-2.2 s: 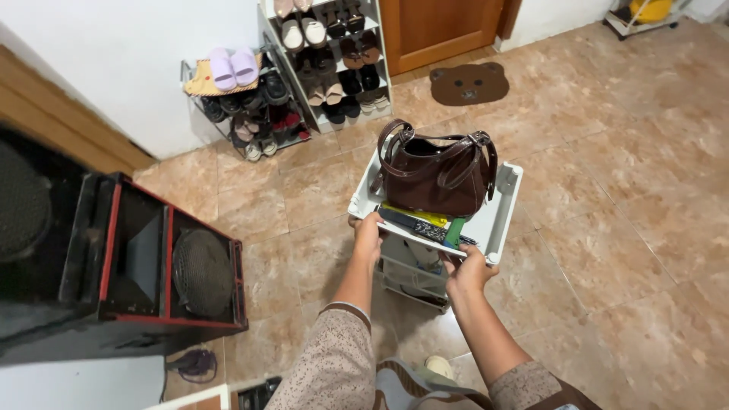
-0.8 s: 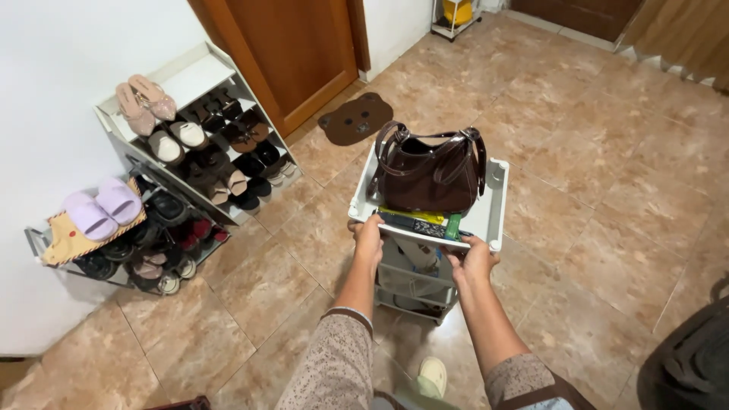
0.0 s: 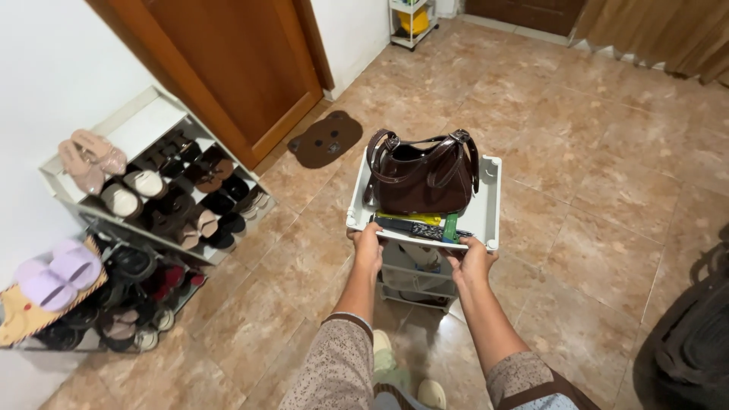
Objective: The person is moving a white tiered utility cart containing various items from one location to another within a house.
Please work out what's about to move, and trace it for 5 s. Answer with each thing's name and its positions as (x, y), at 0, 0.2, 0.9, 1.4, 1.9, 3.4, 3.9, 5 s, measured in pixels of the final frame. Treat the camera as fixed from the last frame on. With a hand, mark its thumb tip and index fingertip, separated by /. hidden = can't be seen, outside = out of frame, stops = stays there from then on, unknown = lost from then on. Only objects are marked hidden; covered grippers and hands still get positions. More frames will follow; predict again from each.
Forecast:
white tiered utility cart: (423, 228) (424, 199) (405, 120) (414, 79) (424, 43) outside outside outside
left hand: (378, 226)/(360, 223) (382, 198)/(364, 197) (373, 115)/(357, 115) (384, 78)/(371, 82) (394, 47)/(379, 50) outside outside outside
right hand: (465, 240)/(472, 232) (464, 210)/(475, 206) (440, 128)/(443, 126) (446, 79)/(451, 78) (454, 39)/(456, 39) outside outside outside

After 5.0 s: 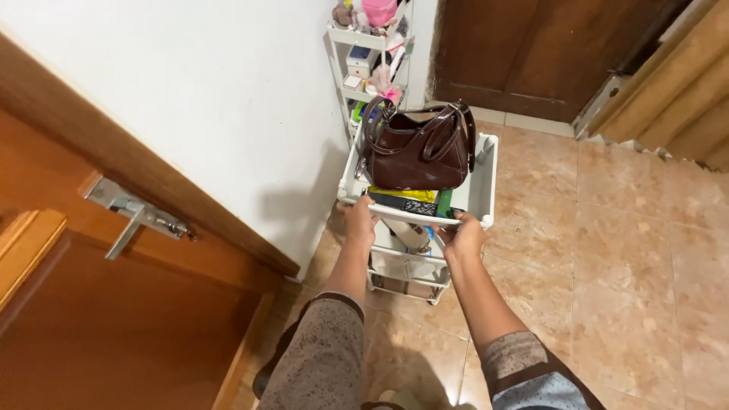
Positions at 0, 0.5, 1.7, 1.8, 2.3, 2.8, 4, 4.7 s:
white tiered utility cart: (415, 212) (417, 213) (421, 264) (421, 266) (413, 277) (395, 258) (358, 220) (336, 176)
left hand: (369, 199)/(346, 193) (372, 198)/(343, 197) (363, 216)/(348, 203) (363, 219)/(338, 209) (368, 240)/(337, 223) (385, 263)/(356, 242) (340, 242)/(327, 222) (296, 190)/(296, 167)
right hand: (458, 213)/(459, 211) (460, 218)/(467, 218) (449, 300)/(449, 302) (448, 305)/(446, 305) (432, 317)/(431, 316) (402, 294)/(398, 290) (372, 231)/(370, 230) (327, 192)/(326, 194)

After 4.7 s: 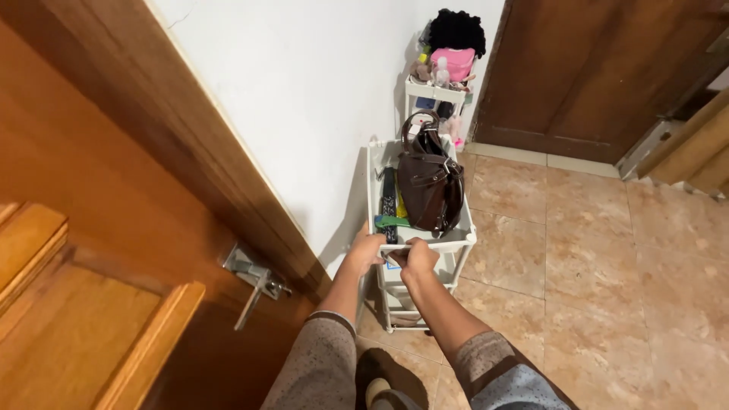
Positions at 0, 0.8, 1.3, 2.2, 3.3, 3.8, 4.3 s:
white tiered utility cart: (419, 225) (417, 199) (420, 192) (428, 181) (382, 204) (391, 203) (379, 202)
left hand: (386, 239)/(380, 218) (380, 210)/(378, 188) (383, 202)/(381, 183) (389, 192)/(388, 174) (353, 218)/(335, 222) (367, 219)/(346, 219) (346, 220)/(332, 220)
right hand: (412, 240)/(409, 242) (403, 216)/(402, 219) (406, 207)/(403, 210) (413, 198)/(411, 200) (402, 227)/(401, 226) (418, 223)/(417, 222) (391, 229)/(402, 225)

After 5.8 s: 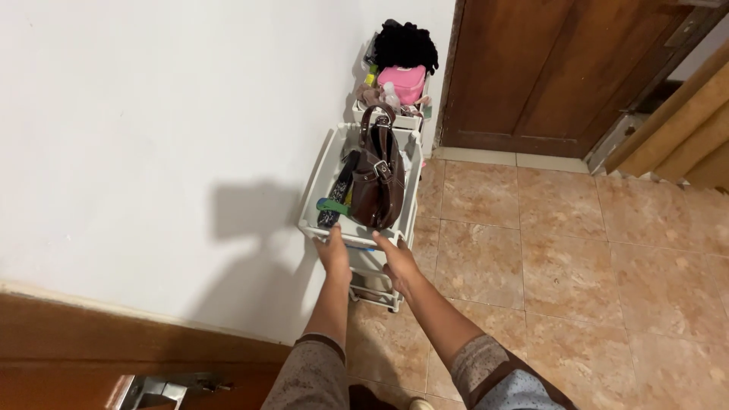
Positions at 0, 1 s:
white tiered utility cart: (364, 210) (395, 205)
left hand: (336, 225)/(316, 235) (468, 250)/(466, 249)
right hand: (376, 234)/(390, 234) (518, 274)/(520, 278)

